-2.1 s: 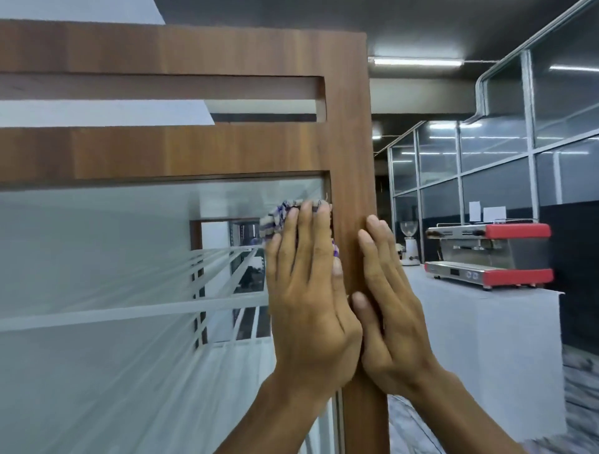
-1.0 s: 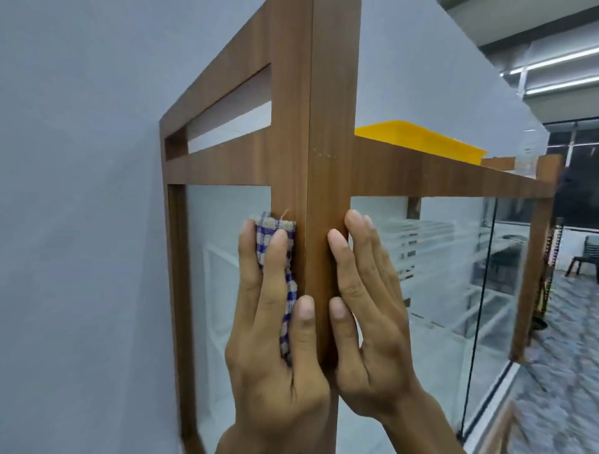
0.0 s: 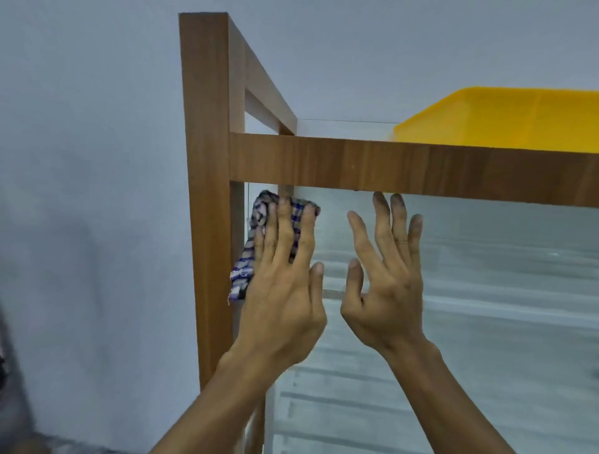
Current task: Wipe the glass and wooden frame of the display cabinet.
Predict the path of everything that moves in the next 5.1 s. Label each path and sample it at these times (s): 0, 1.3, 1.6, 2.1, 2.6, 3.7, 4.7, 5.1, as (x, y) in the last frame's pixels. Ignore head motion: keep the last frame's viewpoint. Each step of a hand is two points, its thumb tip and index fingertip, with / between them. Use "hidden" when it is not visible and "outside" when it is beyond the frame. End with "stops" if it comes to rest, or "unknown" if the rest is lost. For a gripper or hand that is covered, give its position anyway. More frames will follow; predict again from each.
blue and white checkered cloth: (271, 234) (354, 215) (480, 225) outside outside (433, 245) (338, 251) (495, 277)
left hand: (317, 257)/(305, 202) (376, 237)/(366, 196) (511, 252)/(505, 206) outside outside (453, 276)/(444, 231) (363, 275)/(353, 235) (512, 315)/(517, 270)
right hand: (358, 255)/(358, 208) (478, 276)/(476, 230) (556, 261)/(575, 215) outside outside (484, 272)/(490, 226) (402, 286)/(408, 247) (529, 304)/(543, 263)

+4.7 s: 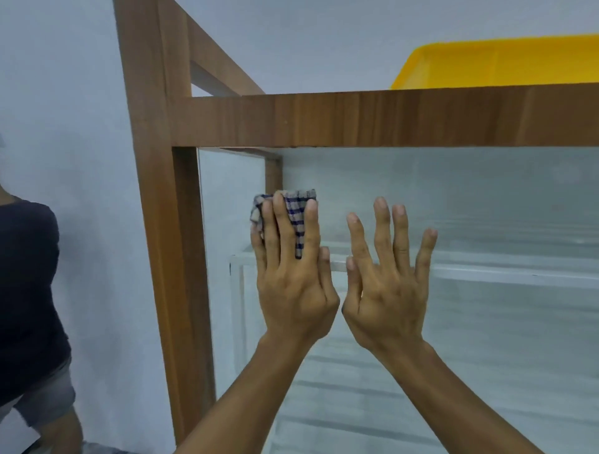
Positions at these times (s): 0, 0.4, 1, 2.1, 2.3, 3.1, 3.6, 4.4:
blue and white checkered cloth: (288, 217) (450, 234) (598, 242) (310, 253) (244, 253) (317, 303) (502, 336) (550, 352)
left hand: (316, 241)/(302, 200) (471, 274)/(472, 224) outside (336, 276)/(327, 231) (272, 271)/(255, 233) (339, 320)/(330, 283) (507, 360)/(528, 322) (554, 379)/(583, 342)
right hand: (355, 249)/(359, 209) (490, 262)/(501, 217) outside (347, 289)/(365, 225) (306, 294)/(314, 249) (395, 330)/(403, 289) (524, 363)/(547, 323) (567, 368)/outside

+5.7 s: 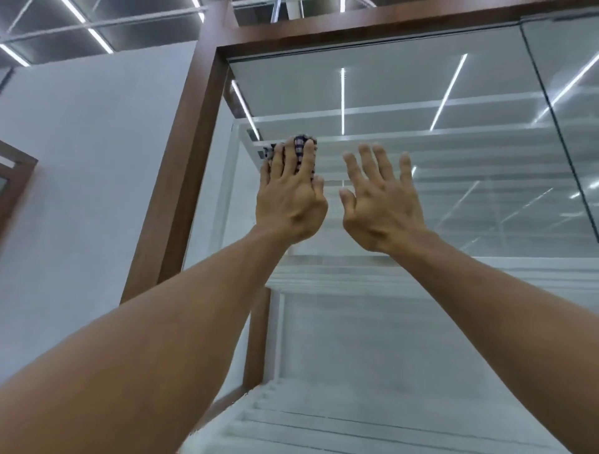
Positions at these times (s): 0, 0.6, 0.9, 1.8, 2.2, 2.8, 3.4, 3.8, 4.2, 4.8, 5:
blue and white checkered cloth: (293, 153) (426, 152) (536, 166) (289, 186) (222, 214) (364, 196) (504, 199) (458, 231) (312, 226) (260, 276) (295, 263)
left hand: (314, 171)/(305, 135) (440, 179)/(441, 136) (551, 200)/(560, 154) (308, 211)/(301, 172) (249, 240)/(238, 198) (391, 225)/(376, 179) (525, 236)/(521, 187) (475, 270)/(477, 218) (328, 261)/(322, 214) (275, 310)/(271, 264) (317, 297)/(308, 248)
right hand: (344, 185)/(351, 147) (505, 183)/(514, 141) (579, 189)/(584, 143) (318, 210)/(330, 171) (294, 216)/(300, 178) (449, 237)/(447, 195) (577, 252)/(581, 200) (508, 265)/(507, 214) (337, 258)/(352, 213) (289, 297)/(298, 250) (329, 294)/(334, 248)

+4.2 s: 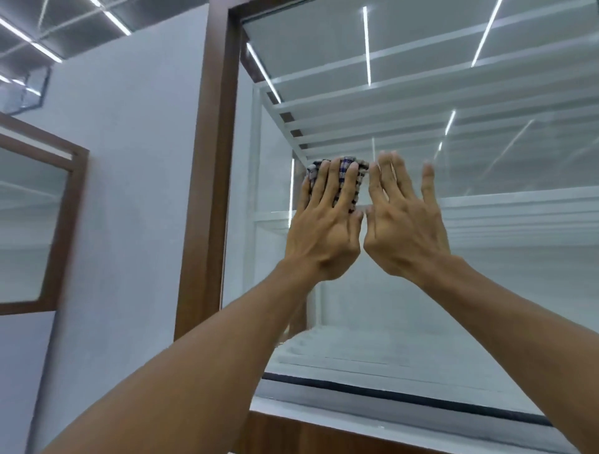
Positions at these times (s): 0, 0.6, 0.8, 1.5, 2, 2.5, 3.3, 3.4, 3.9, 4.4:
blue and white checkered cloth: (339, 178) (295, 228) (325, 214) (550, 209) (550, 222) (305, 217) (405, 265) (402, 245) (587, 233) (471, 268)
left hand: (356, 209)/(348, 166) (311, 256)/(303, 217) (347, 242)/(336, 199) (582, 255)/(577, 195) (577, 270)/(581, 213) (323, 245)/(315, 205) (423, 306)/(418, 256) (426, 282)/(416, 234) outside (498, 315)/(495, 262)
right hand: (364, 205)/(377, 162) (322, 244)/(327, 202) (358, 239)/(361, 198) outside outside (342, 244)/(348, 206) (447, 276)/(450, 229) (483, 278)/(486, 228) outside (517, 302)/(528, 244)

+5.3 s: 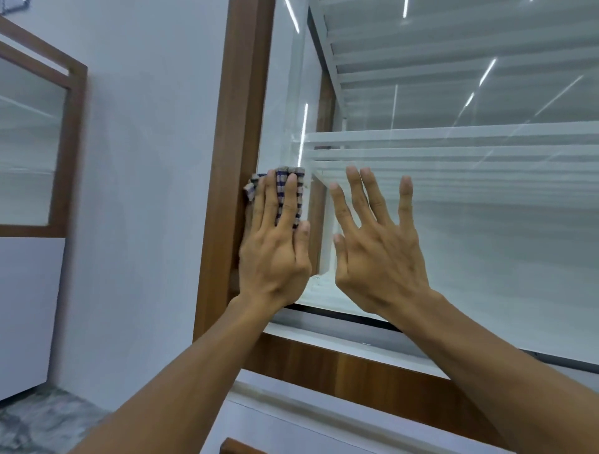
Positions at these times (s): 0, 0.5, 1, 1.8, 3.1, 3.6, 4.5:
blue and white checkered cloth: (279, 192) (554, 213) outside outside (291, 226) (292, 245) (296, 145)
left hand: (300, 219)/(282, 176) (575, 273)/(588, 207) outside outside (307, 261)/(301, 211) (338, 262)/(294, 223) (332, 168)/(310, 126)
right hand: (339, 232)/(339, 179) outside outside outside (347, 275)/(359, 209) (352, 258)/(349, 207) (375, 197)/(361, 142)

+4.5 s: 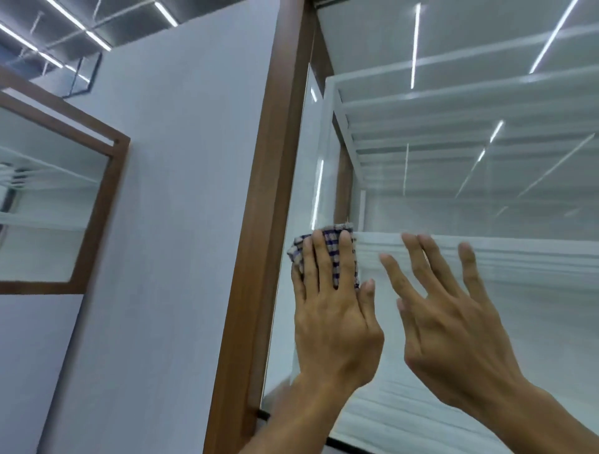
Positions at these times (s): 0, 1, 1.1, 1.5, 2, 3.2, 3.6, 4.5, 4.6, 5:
blue and white checkered cloth: (325, 253) (394, 10) outside outside outside outside outside hidden hidden hidden
left hand: (363, 279)/(339, 233) (428, 29)/outside (470, 17)/outside outside outside outside outside unknown
right hand: (411, 308)/(393, 249) (464, 38)/(460, 6) (504, 19)/outside outside outside outside outside unknown

